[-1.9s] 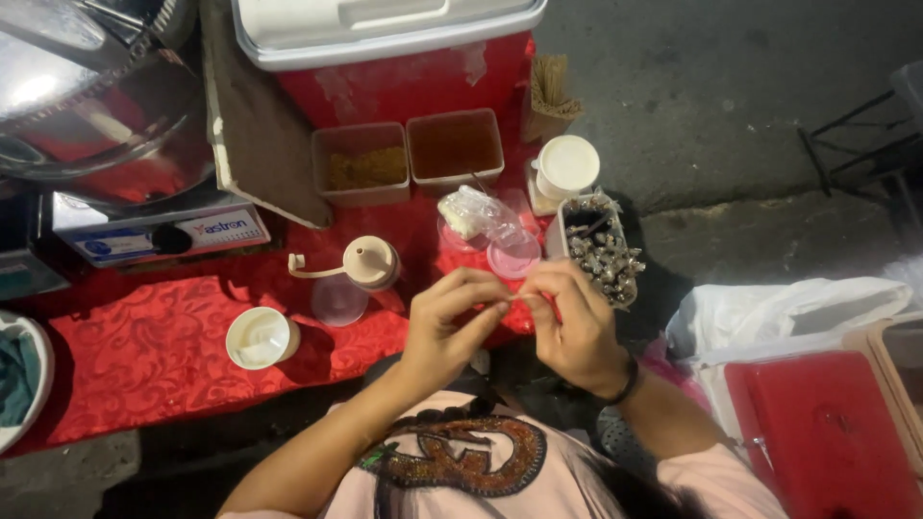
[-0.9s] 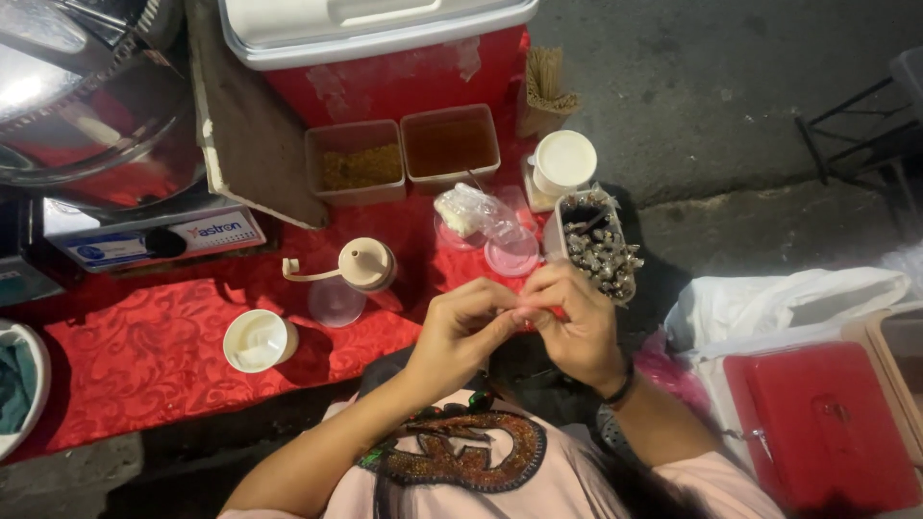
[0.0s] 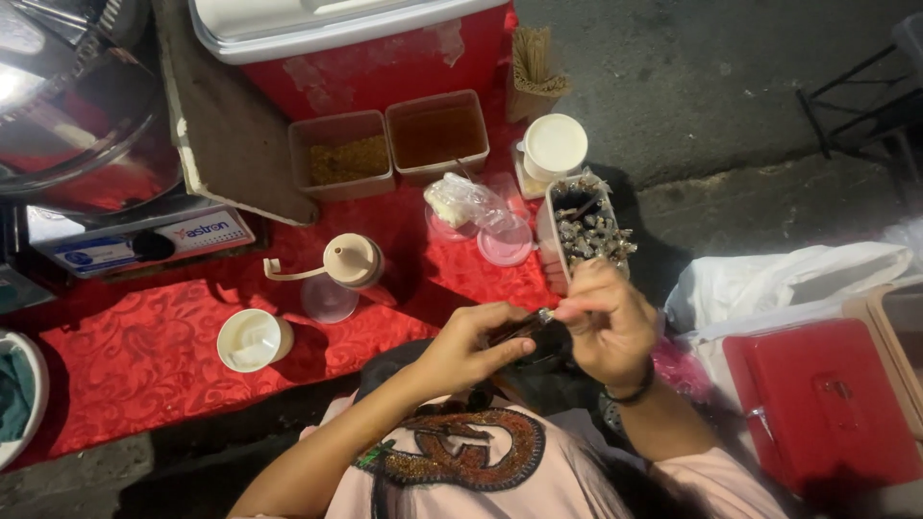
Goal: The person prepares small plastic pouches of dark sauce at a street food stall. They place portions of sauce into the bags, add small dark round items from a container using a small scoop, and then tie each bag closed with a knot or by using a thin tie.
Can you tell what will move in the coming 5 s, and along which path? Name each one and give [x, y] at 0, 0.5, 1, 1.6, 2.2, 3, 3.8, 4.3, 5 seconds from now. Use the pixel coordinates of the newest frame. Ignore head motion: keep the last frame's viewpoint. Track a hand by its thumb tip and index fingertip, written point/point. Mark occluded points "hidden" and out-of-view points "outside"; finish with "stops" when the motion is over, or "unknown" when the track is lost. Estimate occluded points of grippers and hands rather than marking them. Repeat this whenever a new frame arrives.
small plastic sauce pouch: [525, 324] [562, 302] [602, 184] [575, 188] [593, 175] [575, 189] [579, 202] [570, 197] [569, 197]
left hand: [532, 345]/[535, 324] [530, 332]/[533, 311] [478, 323]/[483, 322] [478, 327]/[478, 321] [483, 332]/[483, 326] [481, 331]/[483, 324] [513, 278]/[515, 263] [559, 212]/[563, 201] [561, 207]/[559, 200]
right hand: [552, 311]/[556, 310] [550, 303]/[549, 292] [615, 180]/[614, 173] [565, 199]/[565, 189] [571, 176]/[590, 192] [566, 194]/[575, 185] [565, 213]/[584, 202] [564, 216]/[574, 217] [567, 206]/[575, 210]

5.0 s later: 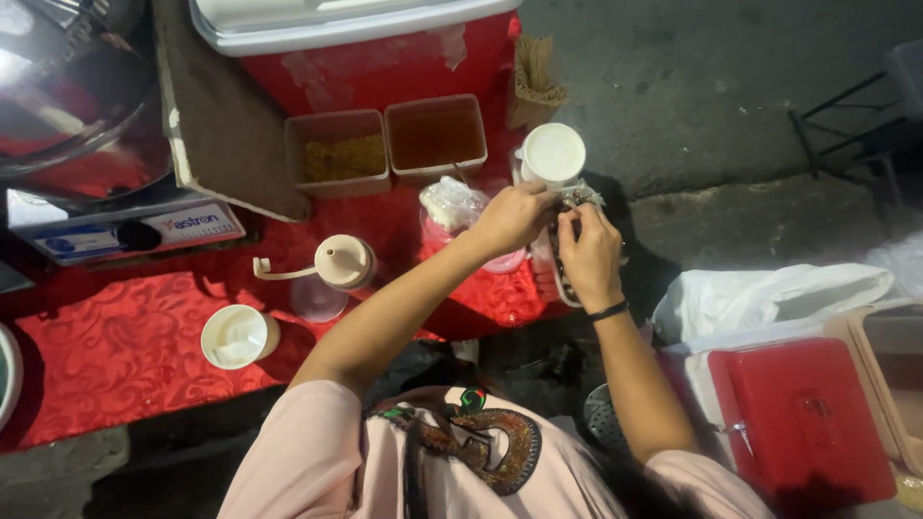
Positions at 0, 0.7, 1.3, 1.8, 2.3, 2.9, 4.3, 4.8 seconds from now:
left hand: [555, 216]/[553, 208] [509, 235]/[515, 228] [502, 264]/[505, 263] [538, 280]/[560, 314] [533, 263]/[561, 291] [527, 262]/[554, 289] [527, 266]/[547, 290] [440, 327]/[431, 346]
right hand: [561, 215]/[569, 219] [554, 211]/[566, 203] [574, 222]/[574, 207] [553, 209]/[549, 215] [542, 198]/[544, 222] [554, 230]/[550, 215] [549, 237]/[549, 200] [506, 224]/[517, 244]

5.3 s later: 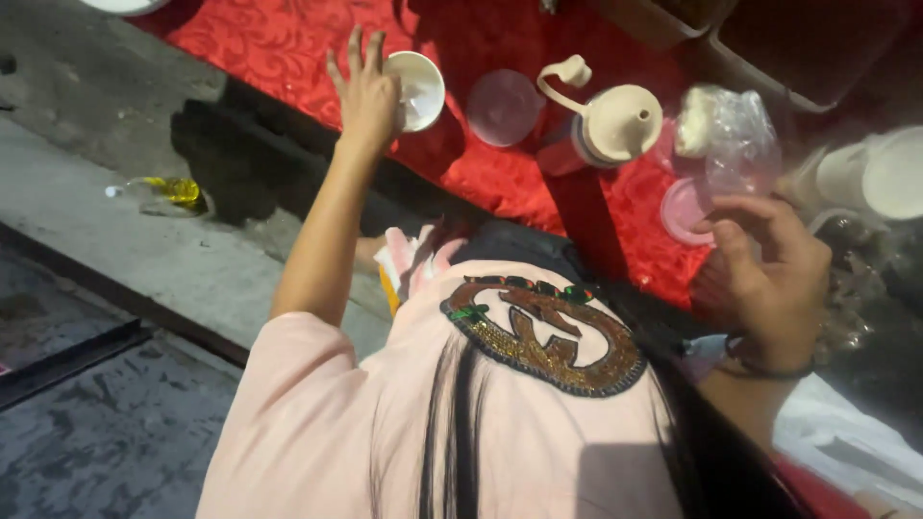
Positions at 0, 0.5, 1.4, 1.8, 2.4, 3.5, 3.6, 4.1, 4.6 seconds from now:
small plastic sauce pouch: hidden [384, 72] [505, 191] [531, 222] [615, 213] [626, 105] [632, 101] [650, 95] [631, 102]
left hand: [390, 100]/[390, 91] [388, 58]/[379, 69] [498, 163]/[459, 91] [573, 213]/[540, 86] [615, 223]/[620, 230] [621, 108]/[612, 98] [622, 103]/[621, 91] [620, 107]/[627, 105] [634, 91]/[608, 97]
right hand: [722, 224]/[719, 203] [671, 232]/[657, 223] [524, 227]/[525, 218] [608, 239]/[601, 181] [631, 215]/[624, 234] [730, 196]/[714, 196] [724, 196]/[706, 196] [713, 205]/[699, 208] [699, 215]/[686, 219]

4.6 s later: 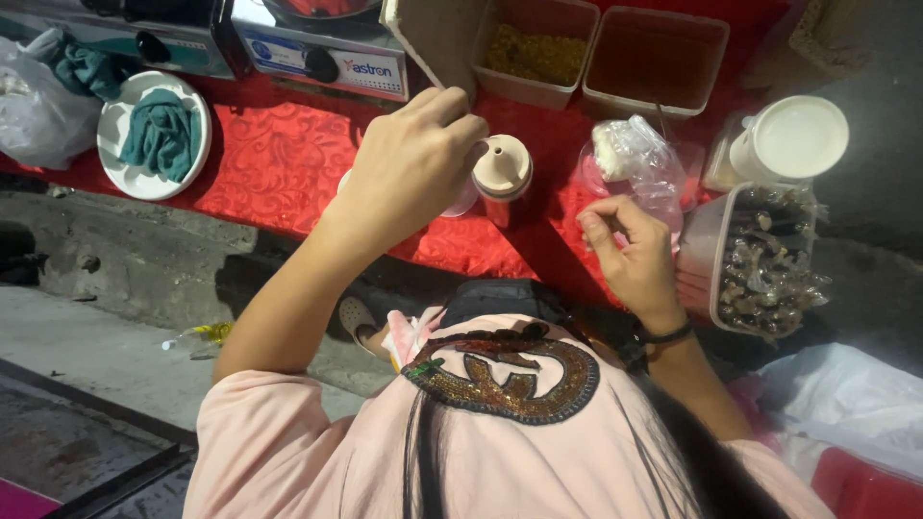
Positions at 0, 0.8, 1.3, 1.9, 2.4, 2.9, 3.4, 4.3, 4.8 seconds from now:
squeeze bottle of dark sauce with cream cap: [500, 176] [500, 176] [499, 174] [559, 150] [791, 29] [822, 20] [775, 52] [731, 86] [726, 89]
small plastic sauce pouch: [480, 147] hidden hidden [404, 213] [480, 253] [471, 252] [491, 232] [494, 225] [497, 227]
left hand: [479, 139]/[461, 149] [483, 155]/[487, 149] [470, 159]/[481, 153] [405, 228]/[388, 232] [508, 233]/[507, 249] [504, 226]/[500, 249] [498, 219]/[501, 247] [496, 221]/[524, 224] [495, 220]/[525, 225]
right hand: [588, 216]/[582, 223] [572, 219]/[566, 223] [464, 205]/[504, 135] [537, 185]/[499, 135] [641, 105]/[547, 162] [665, 98]/[569, 149] [693, 70]/[589, 122] [747, 64]/[626, 112] [764, 70]/[637, 104]

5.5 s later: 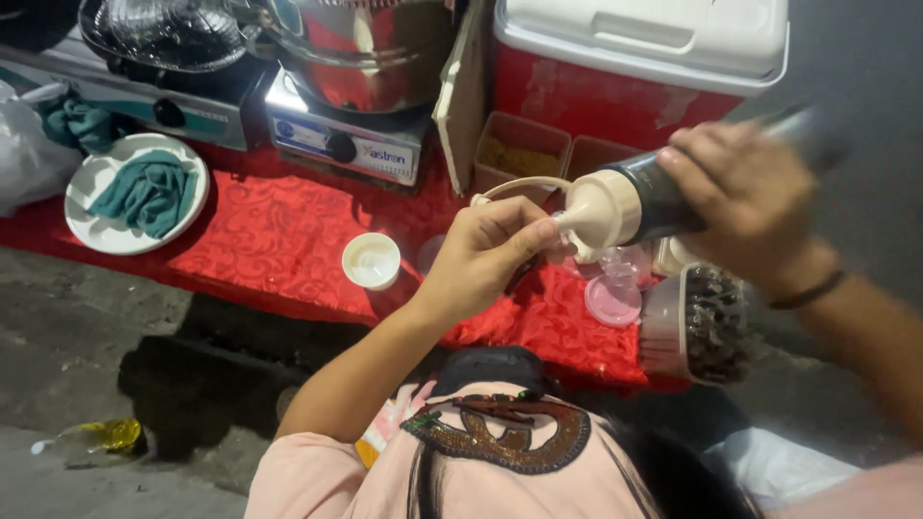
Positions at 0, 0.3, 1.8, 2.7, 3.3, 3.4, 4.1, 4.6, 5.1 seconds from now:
squeeze bottle of dark sauce with cream cap: [685, 187] [591, 198] [548, 200] stops
small plastic sauce pouch: [534, 259] [558, 249] [560, 258] [593, 309] [626, 321] [625, 326] [611, 307] [579, 337] [617, 308]
left hand: [554, 228]/[563, 243] [565, 242]/[571, 240] [557, 254]/[554, 272] [584, 304]/[587, 310] [631, 306]/[622, 310] [633, 303]/[619, 321] [612, 301]/[618, 301] [574, 341]/[587, 330] [619, 308]/[618, 302]
right hand: [656, 180]/[669, 156] [562, 227]/[612, 161] [583, 240]/[584, 252] [616, 298]/[616, 316] [626, 325]/[618, 350] [632, 326]/[625, 353] [610, 310]/[613, 295] [565, 338]/[580, 337] [624, 307]/[629, 294]

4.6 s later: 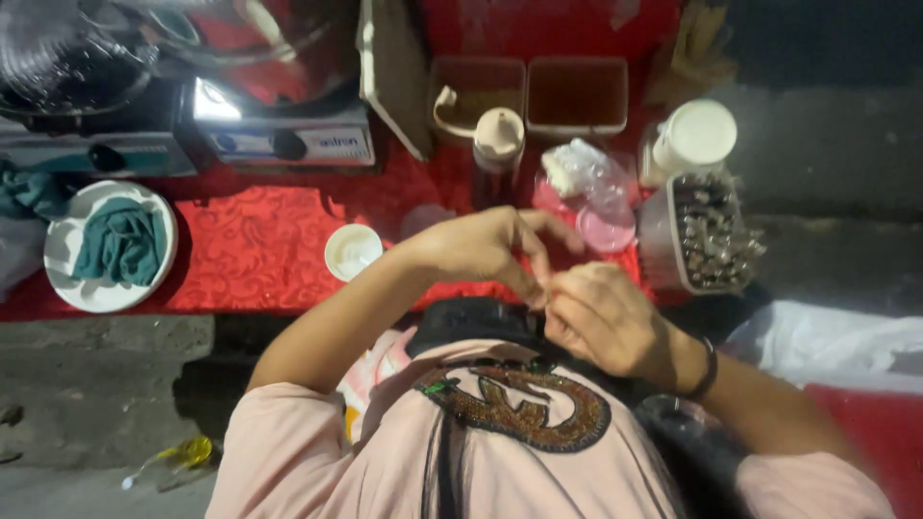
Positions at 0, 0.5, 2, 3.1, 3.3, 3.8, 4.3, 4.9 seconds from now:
small plastic sauce pouch: [545, 303] [570, 272] [573, 252] [585, 244] [588, 247] [600, 252] [618, 261] [588, 271]
left hand: [541, 308]/[554, 292] [569, 275]/[570, 266] [576, 254]/[570, 253] [580, 269]/[585, 261] [589, 264]/[590, 248] [590, 257]/[595, 253] [606, 264]/[616, 261] [584, 269]/[583, 278]
right hand: [530, 309]/[545, 303] [578, 268]/[582, 252] [575, 250]/[575, 259] [594, 238]/[588, 248] [596, 238]/[590, 246] [622, 247]/[628, 240] [671, 245]/[630, 247] [605, 244]/[608, 259]

